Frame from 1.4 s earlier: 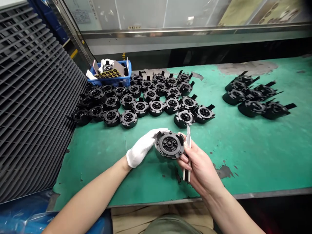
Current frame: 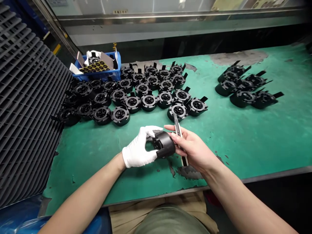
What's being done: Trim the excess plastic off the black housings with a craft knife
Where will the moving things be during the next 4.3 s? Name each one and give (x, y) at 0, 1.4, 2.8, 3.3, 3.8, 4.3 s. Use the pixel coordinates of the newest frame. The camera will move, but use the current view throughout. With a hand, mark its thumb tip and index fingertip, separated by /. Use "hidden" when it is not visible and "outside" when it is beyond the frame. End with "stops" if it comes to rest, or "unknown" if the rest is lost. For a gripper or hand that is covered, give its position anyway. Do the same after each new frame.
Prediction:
craft knife: (180, 139) (176, 145) (180, 155) (179, 153) stops
left hand: (163, 155)/(155, 137) (156, 145)/(159, 131) (158, 144)/(166, 139) (159, 144)/(166, 139) (160, 148)/(163, 147) (160, 146)/(162, 146)
right hand: (170, 132)/(165, 129) (170, 141)/(163, 142) (195, 158)/(176, 150) (183, 156)/(175, 153) (181, 156)/(177, 155) (179, 155)/(178, 160)

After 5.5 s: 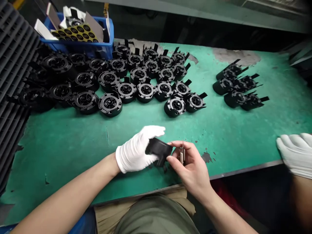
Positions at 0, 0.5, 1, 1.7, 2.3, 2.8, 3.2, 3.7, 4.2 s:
craft knife: (182, 155) (186, 155) (180, 157) (173, 150) (169, 145) (168, 145) (169, 148) (164, 163) (168, 146)
left hand: (159, 152)/(163, 138) (163, 155)/(164, 140) (162, 158)/(160, 140) (154, 154)/(158, 128) (152, 153)/(159, 125) (152, 153)/(160, 126) (152, 154)/(161, 128) (157, 136)/(162, 135) (156, 136)/(161, 135)
right hand: (168, 155)/(171, 145) (179, 152)/(174, 137) (174, 154)/(169, 147) (174, 152)/(170, 145) (175, 148)/(171, 145) (177, 152)/(173, 149) (179, 154)/(173, 149) (177, 162)/(169, 161) (175, 149)/(171, 147)

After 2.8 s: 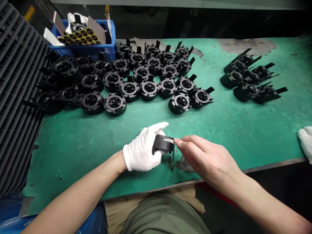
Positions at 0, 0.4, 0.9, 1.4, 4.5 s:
craft knife: (173, 141) (174, 144) (170, 159) (173, 142) (190, 155)
round black plastic housing: (164, 144) (165, 145) (164, 146) (164, 145) outside
left hand: (157, 150)/(165, 123) (158, 151)/(166, 125) (162, 133)/(167, 132) (161, 133)/(166, 132) (84, 231)/(94, 216)
right hand: (183, 149)/(178, 146) (186, 151)/(178, 146) (183, 159)/(175, 158) (181, 146)/(176, 144) unknown

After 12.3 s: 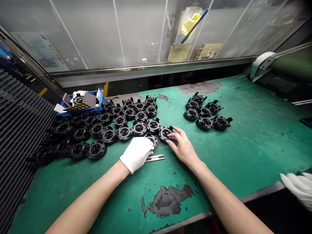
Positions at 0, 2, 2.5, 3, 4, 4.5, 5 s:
craft knife: (153, 159) (153, 159) (149, 159) (145, 159) (161, 164) (144, 178) (143, 178)
round black plastic housing: (151, 142) (144, 146) (101, 167) (34, 198) stops
round black plastic housing: (166, 135) (174, 140) (148, 164) (137, 174) (139, 173) (136, 175) (137, 175)
left hand: (153, 150)/(152, 150) (139, 153)/(146, 154) unknown
right hand: (168, 140)/(168, 137) (179, 145)/(178, 143) (148, 178)/(153, 170) (157, 158)/(154, 155) (166, 169)/(164, 161) (159, 181)/(146, 174) (159, 184)/(146, 175)

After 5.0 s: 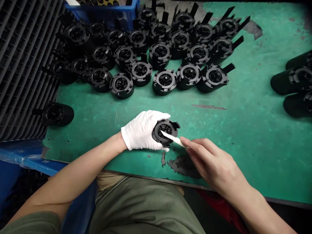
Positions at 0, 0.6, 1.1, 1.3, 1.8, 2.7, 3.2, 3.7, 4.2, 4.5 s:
craft knife: (179, 141) (178, 141) (179, 140) (180, 139) (181, 138) (183, 143) (182, 142) (181, 143) (198, 132) (166, 125)
round black plastic housing: (165, 133) (165, 132) (165, 132) (165, 132) (165, 132) (167, 132) (167, 131) (166, 132) (160, 127) (160, 127)
left hand: (167, 152)/(169, 117) (167, 151)/(169, 117) (166, 150)/(170, 114) (167, 150)/(170, 112) (166, 152)/(171, 109) (168, 144)/(172, 111) (168, 144)/(172, 112) (165, 142)/(173, 109) (165, 145)/(160, 107) (167, 143)/(160, 106)
right hand: (192, 152)/(181, 139) (191, 151)/(180, 139) (193, 151)/(183, 139) (194, 149)/(184, 138) (197, 145)/(185, 135) (192, 151)/(190, 144) (189, 149)/(186, 144) (189, 155)/(187, 149) (192, 137)/(189, 132) (168, 128)/(170, 127)

